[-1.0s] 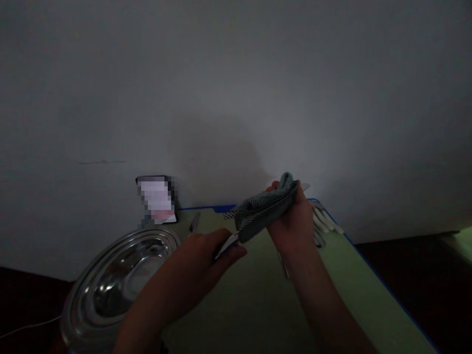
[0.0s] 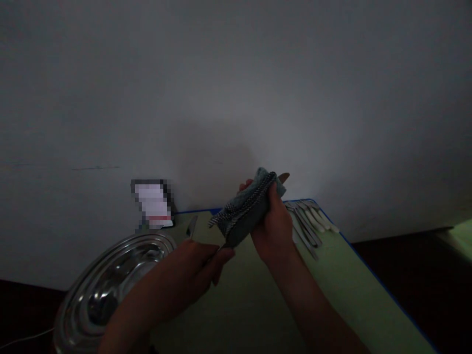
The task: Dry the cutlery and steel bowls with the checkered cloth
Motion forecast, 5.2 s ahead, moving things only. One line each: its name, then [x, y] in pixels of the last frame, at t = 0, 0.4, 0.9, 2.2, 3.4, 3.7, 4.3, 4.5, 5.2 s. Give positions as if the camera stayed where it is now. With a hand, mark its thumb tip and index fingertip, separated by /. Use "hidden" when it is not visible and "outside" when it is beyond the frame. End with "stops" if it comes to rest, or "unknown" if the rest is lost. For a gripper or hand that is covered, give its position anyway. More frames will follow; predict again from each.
grey-green checkered cloth: [249, 206] [269, 208] [250, 216] [245, 207] [243, 207] [243, 207] [243, 208] [243, 208] [260, 209]
steel table knife: [243, 221] [247, 232] [246, 225] [243, 217] [241, 218] [241, 218] [241, 218] [241, 218] [246, 234]
left hand: [233, 253]/[220, 283] [233, 259]/[218, 288] [243, 261]/[223, 284] [231, 243]/[226, 271] [232, 246]/[226, 271] [232, 246]/[227, 272] [232, 245]/[227, 271] [233, 245]/[227, 272] [233, 266]/[221, 291]
right hand: [275, 180]/[258, 178] [287, 178]/[278, 193] [269, 182]/[257, 192] [255, 193]/[251, 183] [253, 185]/[247, 185] [252, 185]/[247, 184] [252, 185]/[246, 185] [252, 185]/[246, 185] [278, 178]/[271, 191]

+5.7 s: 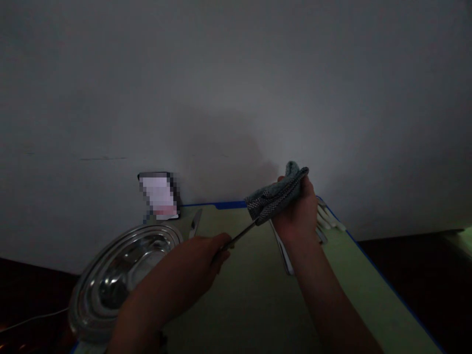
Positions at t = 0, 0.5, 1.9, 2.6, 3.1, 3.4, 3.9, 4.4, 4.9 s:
grey-green checkered cloth: [278, 195] [279, 201] [292, 212] [282, 219] [261, 235] [250, 217] [250, 212] [268, 215] [305, 200]
steel table knife: [258, 220] [257, 222] [270, 227] [270, 242] [262, 219] [257, 217] [259, 211] [263, 231] [278, 220]
left hand: [228, 251]/[232, 253] [232, 256]/[231, 263] [231, 289]/[242, 263] [245, 351]/[239, 329] [243, 286]/[231, 286] [250, 262]/[224, 278] [237, 243]/[223, 280] [249, 281]/[228, 313] [239, 270]/[227, 271]
right hand: [302, 172]/[292, 177] [301, 172]/[294, 187] [312, 178]/[308, 199] [298, 182]/[296, 201] [274, 190]/[273, 215] [267, 188]/[256, 191] [269, 183]/[257, 180] [281, 177]/[278, 199] [324, 182]/[322, 194]

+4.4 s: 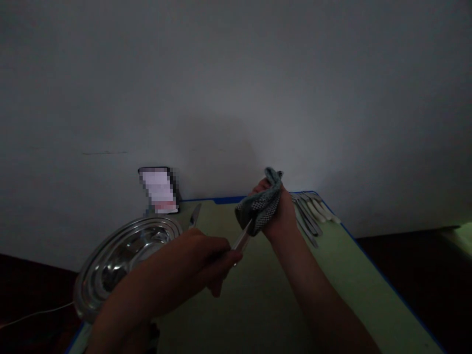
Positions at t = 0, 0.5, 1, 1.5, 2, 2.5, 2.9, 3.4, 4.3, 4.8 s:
grey-green checkered cloth: [262, 204] [298, 191] [301, 188] [306, 187] [318, 184] [278, 197] [251, 205] [276, 194] [275, 192] [256, 203]
steel table knife: [257, 216] [272, 208] [274, 206] [278, 204] [286, 205] [251, 224] [248, 222] [260, 219] [261, 216] [256, 203]
left hand: [243, 259]/[223, 288] [234, 251]/[223, 255] [238, 250]/[236, 248] [241, 250]/[243, 243] [235, 229]/[237, 217] [240, 244]/[238, 252] [246, 243]/[238, 260] [234, 267]/[233, 274] [234, 266]/[227, 277] [248, 244]/[239, 257]
right hand: [274, 168]/[272, 189] [316, 173]/[314, 184] [319, 172]/[318, 185] [325, 170]/[322, 183] [354, 151]/[327, 181] [306, 160]/[287, 186] [275, 171]/[249, 182] [300, 170]/[279, 167] [295, 172]/[280, 171] [272, 179]/[261, 186]

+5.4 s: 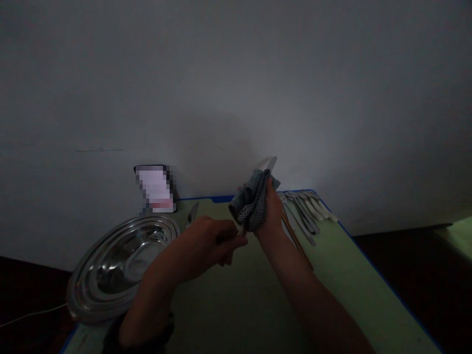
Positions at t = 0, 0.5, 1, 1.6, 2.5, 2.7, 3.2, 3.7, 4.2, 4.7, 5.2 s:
grey-green checkered cloth: [264, 195] [272, 191] [240, 206] [233, 217] [233, 217] [233, 217] [233, 217] [233, 217] [233, 217] [235, 222] [234, 230]
steel table knife: [255, 200] [255, 216] [203, 209] [267, 225] stops
left hand: [247, 240]/[231, 257] [232, 262]/[227, 273] [201, 228]/[198, 241] [277, 240]/[271, 252] [278, 237]/[273, 219] [278, 236]/[274, 217] [278, 236]/[276, 219] [282, 242]/[276, 221] [282, 240]/[276, 221] [226, 260]/[222, 239] [223, 261]/[214, 242]

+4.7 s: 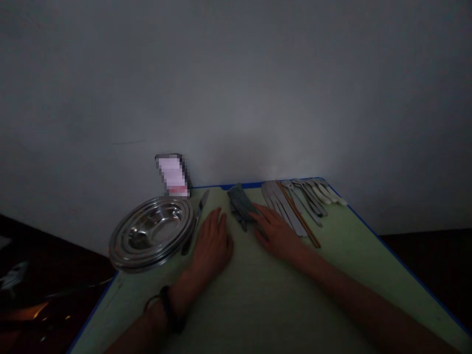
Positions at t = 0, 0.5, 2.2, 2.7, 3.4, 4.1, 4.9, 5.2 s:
grey-green checkered cloth: [240, 205] [240, 213] [243, 210] [253, 211] [241, 188] [243, 178] [233, 170] [232, 174]
steel table knife: [196, 219] [196, 219] [222, 231] [219, 226] stops
left hand: [230, 233]/[227, 215] [227, 235]/[220, 220] [227, 230]/[225, 227] [235, 216]/[231, 209] [225, 175]/[223, 171] [211, 171]/[207, 167] [207, 161]/[204, 164] [213, 168]/[207, 165]
right hand: [256, 228]/[249, 213] [239, 229]/[241, 211] [240, 219]/[247, 212] [252, 199]/[253, 204] [246, 166]/[247, 155] [255, 153]/[259, 163] [253, 163]/[254, 164] [254, 173]/[254, 160]

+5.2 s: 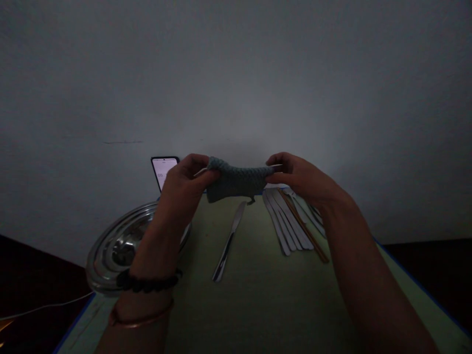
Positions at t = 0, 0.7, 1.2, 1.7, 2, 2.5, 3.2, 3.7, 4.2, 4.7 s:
grey-green checkered cloth: [237, 180] [260, 198] [272, 172] [276, 166] [271, 161] [262, 168] [260, 169] [267, 158] [260, 163] [261, 168]
steel table knife: [230, 239] [230, 239] [230, 234] [232, 218] [235, 202] [239, 199] [241, 202] [256, 195] [253, 189] [248, 186]
left hand: [221, 172]/[214, 169] [238, 189]/[233, 182] [233, 235]/[232, 228] unknown
right hand: [266, 179]/[265, 165] [257, 192]/[256, 189] [271, 165]/[269, 164] [275, 161]/[274, 157] [274, 158]/[271, 152] [266, 161]/[263, 156] [256, 158]/[259, 160] [280, 149]/[265, 146] [272, 144]/[248, 149] [277, 142]/[246, 148]

